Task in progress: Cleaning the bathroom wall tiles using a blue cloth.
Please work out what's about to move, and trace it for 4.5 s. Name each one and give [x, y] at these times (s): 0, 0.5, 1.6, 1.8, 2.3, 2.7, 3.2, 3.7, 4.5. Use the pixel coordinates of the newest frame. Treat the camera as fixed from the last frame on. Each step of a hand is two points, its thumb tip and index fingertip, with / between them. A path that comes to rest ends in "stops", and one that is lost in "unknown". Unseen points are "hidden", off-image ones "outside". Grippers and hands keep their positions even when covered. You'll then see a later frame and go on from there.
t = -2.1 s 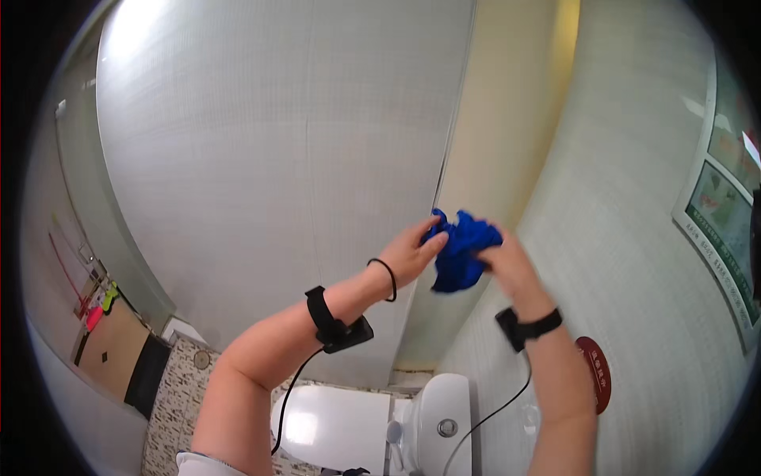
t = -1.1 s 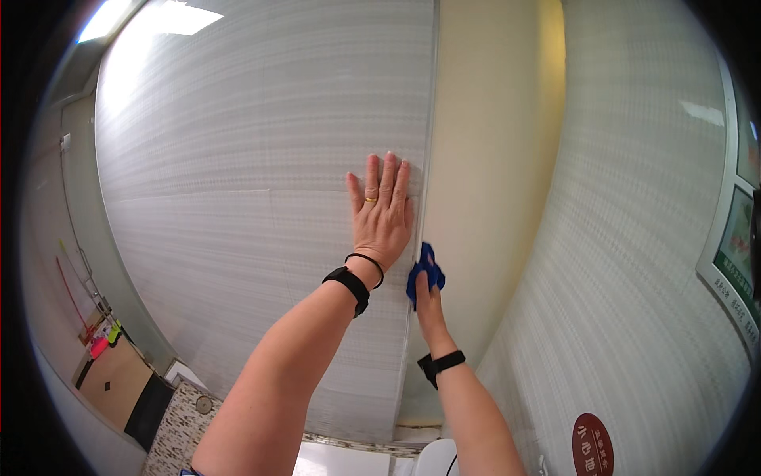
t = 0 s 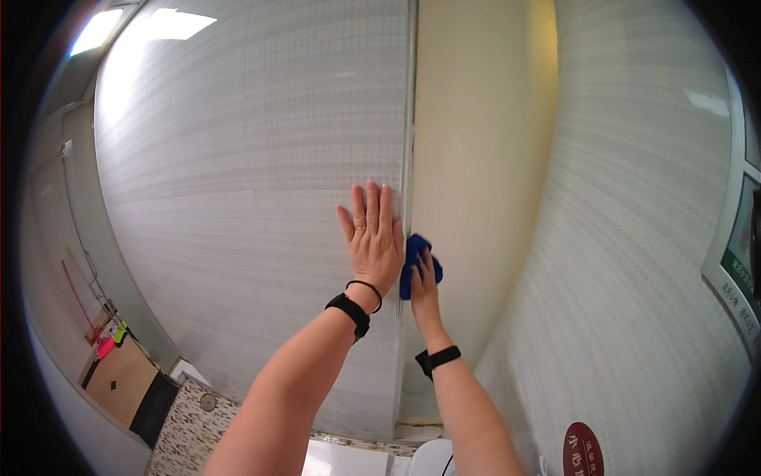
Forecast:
blue cloth: [419, 264] [428, 181] [449, 165] [462, 115] [468, 162] [480, 140] [491, 166] [506, 113] [499, 257]
left hand: [396, 220]/[383, 186] [404, 236]/[393, 202] [403, 210]/[409, 181] [401, 211]/[416, 184] [400, 210]/[415, 184] [399, 214]/[413, 189] [402, 212]/[415, 188] [400, 218]/[415, 194] [404, 211]/[420, 185]
right hand: [417, 268]/[424, 250] [425, 190]/[435, 175] [430, 187]/[433, 166] [442, 136]/[448, 112] [449, 185]/[455, 160] [458, 160]/[468, 135] [470, 187]/[481, 161] [487, 126]/[499, 107] [478, 269]/[494, 252]

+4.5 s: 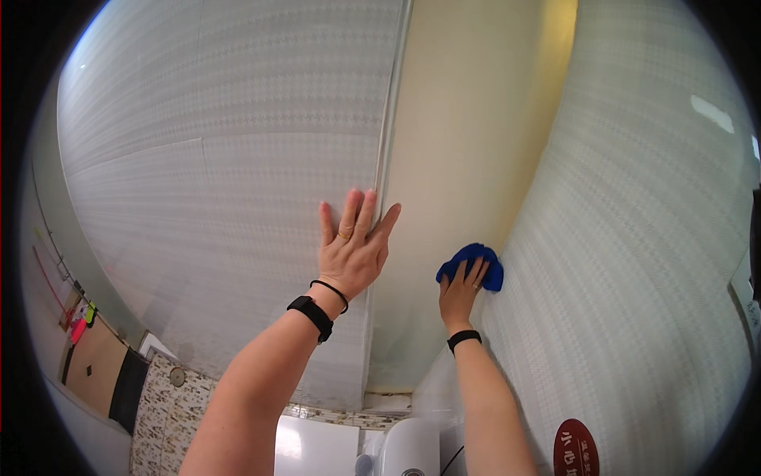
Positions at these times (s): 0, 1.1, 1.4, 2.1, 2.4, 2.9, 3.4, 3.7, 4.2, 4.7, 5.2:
blue cloth: [472, 267] [445, 239] [444, 206] [422, 194] [411, 245] [407, 175] [393, 292] [389, 333] [398, 284] [426, 229] [425, 236]
right hand: [449, 276]/[467, 260] [421, 257]/[429, 235] [416, 223]/[426, 199] [405, 217]/[402, 191] [399, 266]/[393, 245] [417, 172]/[413, 155] [396, 291]/[393, 279] [392, 323]/[388, 323] [409, 274]/[401, 263] [409, 250]/[411, 229] [475, 266]/[480, 250]

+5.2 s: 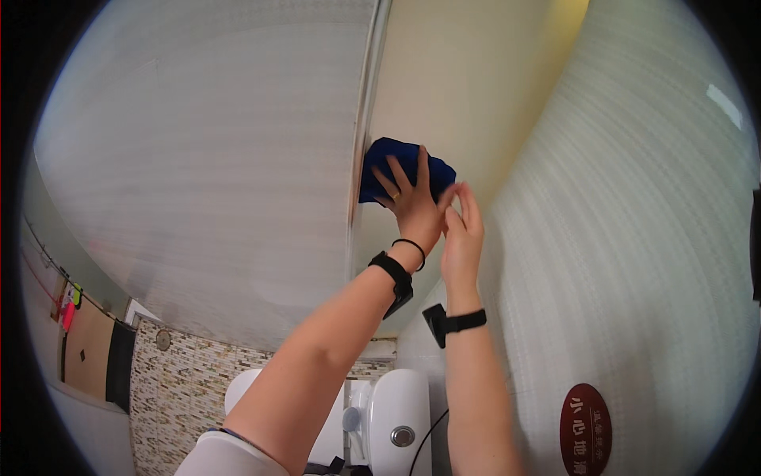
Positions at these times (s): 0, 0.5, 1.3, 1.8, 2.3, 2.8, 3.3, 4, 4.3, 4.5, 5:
blue cloth: [403, 170] [393, 228] [409, 249] [461, 182] [442, 239] [464, 219] [419, 292] [402, 280] [397, 280] [398, 242] [377, 280]
left hand: [449, 183]/[426, 149] [399, 255]/[418, 232] [410, 269]/[426, 257] [468, 211]/[487, 197] [437, 258]/[458, 251] [464, 244]/[480, 232] [408, 305]/[430, 300] [407, 296]/[422, 287] [403, 297]/[416, 288] [420, 266]/[424, 249] [397, 293]/[397, 273]
right hand: [458, 206]/[464, 189] [404, 351]/[413, 335] [393, 379]/[400, 370] stops

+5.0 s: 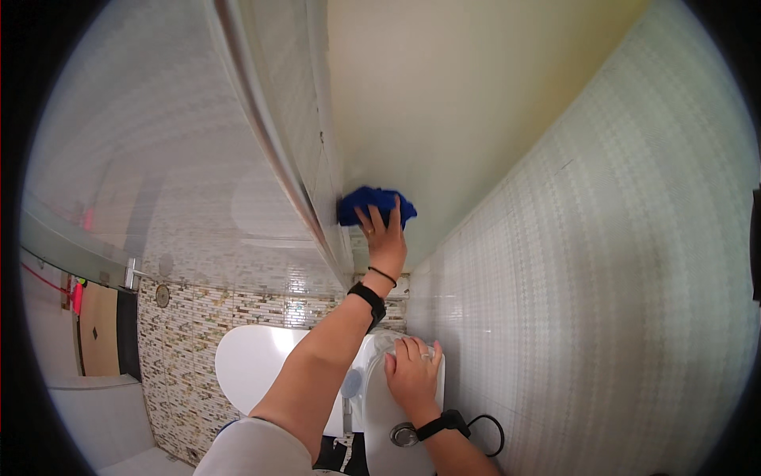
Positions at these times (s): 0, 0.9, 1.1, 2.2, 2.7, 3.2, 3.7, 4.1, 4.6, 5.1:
blue cloth: [375, 207] [374, 160] [343, 119] [349, 258] [364, 236] [384, 231] [382, 252] [423, 239] [458, 223] [443, 245]
left hand: [403, 224]/[402, 196] [402, 209]/[414, 187] [335, 199]/[334, 175] [349, 292]/[353, 280] [367, 226]/[365, 227] [396, 233]/[383, 224] [405, 255]/[395, 250] [417, 228]/[425, 224] [440, 212]/[454, 206] [432, 237]/[442, 235]

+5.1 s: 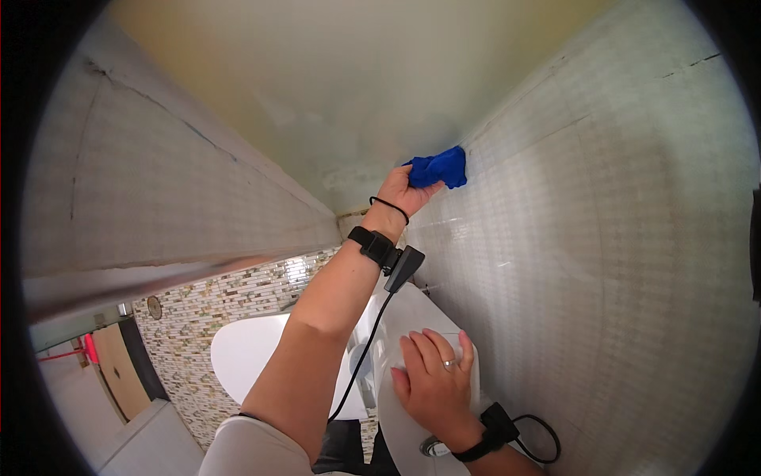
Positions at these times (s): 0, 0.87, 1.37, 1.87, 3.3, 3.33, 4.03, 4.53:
blue cloth: [436, 169] [387, 183] [378, 200] [306, 191] [423, 244] [437, 250] hidden hidden
left hand: [419, 161]/[433, 156] [372, 177]/[382, 164] [361, 192]/[358, 189] [323, 182]/[320, 182] [408, 259]/[401, 222] [423, 264]/[415, 223] unknown
right hand: [402, 372]/[410, 344] [405, 373]/[412, 346] [392, 374]/[403, 347] [377, 384]/[381, 355] [400, 330]/[410, 314] [399, 328]/[409, 312] unknown

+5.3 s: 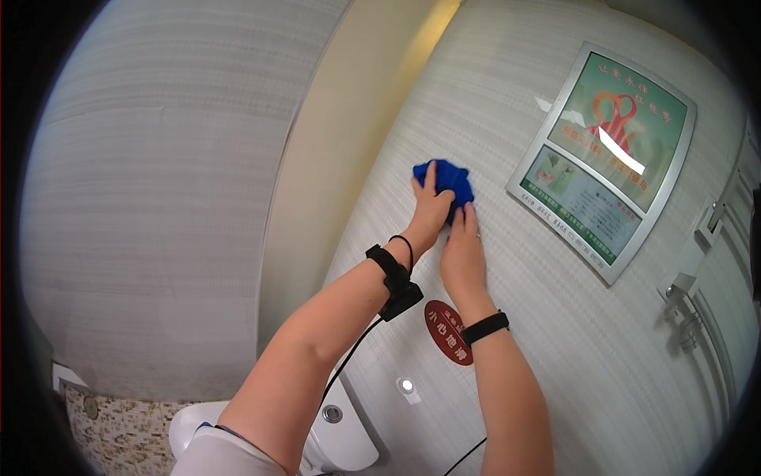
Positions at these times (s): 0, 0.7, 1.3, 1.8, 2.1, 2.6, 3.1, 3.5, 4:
blue cloth: [445, 187] [501, 123] [458, 191] [471, 117] [444, 149] [447, 121] [405, 164] [428, 108] [401, 139]
left hand: [454, 192]/[436, 162] [521, 142]/[534, 105] [482, 224]/[487, 189] [500, 132]/[500, 105] [470, 165]/[468, 136] [474, 128]/[470, 103] [426, 168]/[419, 146] [452, 108]/[445, 87] [421, 137]/[412, 118]
right hand: [458, 234]/[467, 210] [456, 276]/[472, 242] [445, 285]/[460, 253] [435, 300]/[450, 266] [435, 299]/[447, 267] [436, 299]/[447, 266] [421, 293]/[440, 257] [418, 293]/[430, 260] [418, 293]/[430, 260]

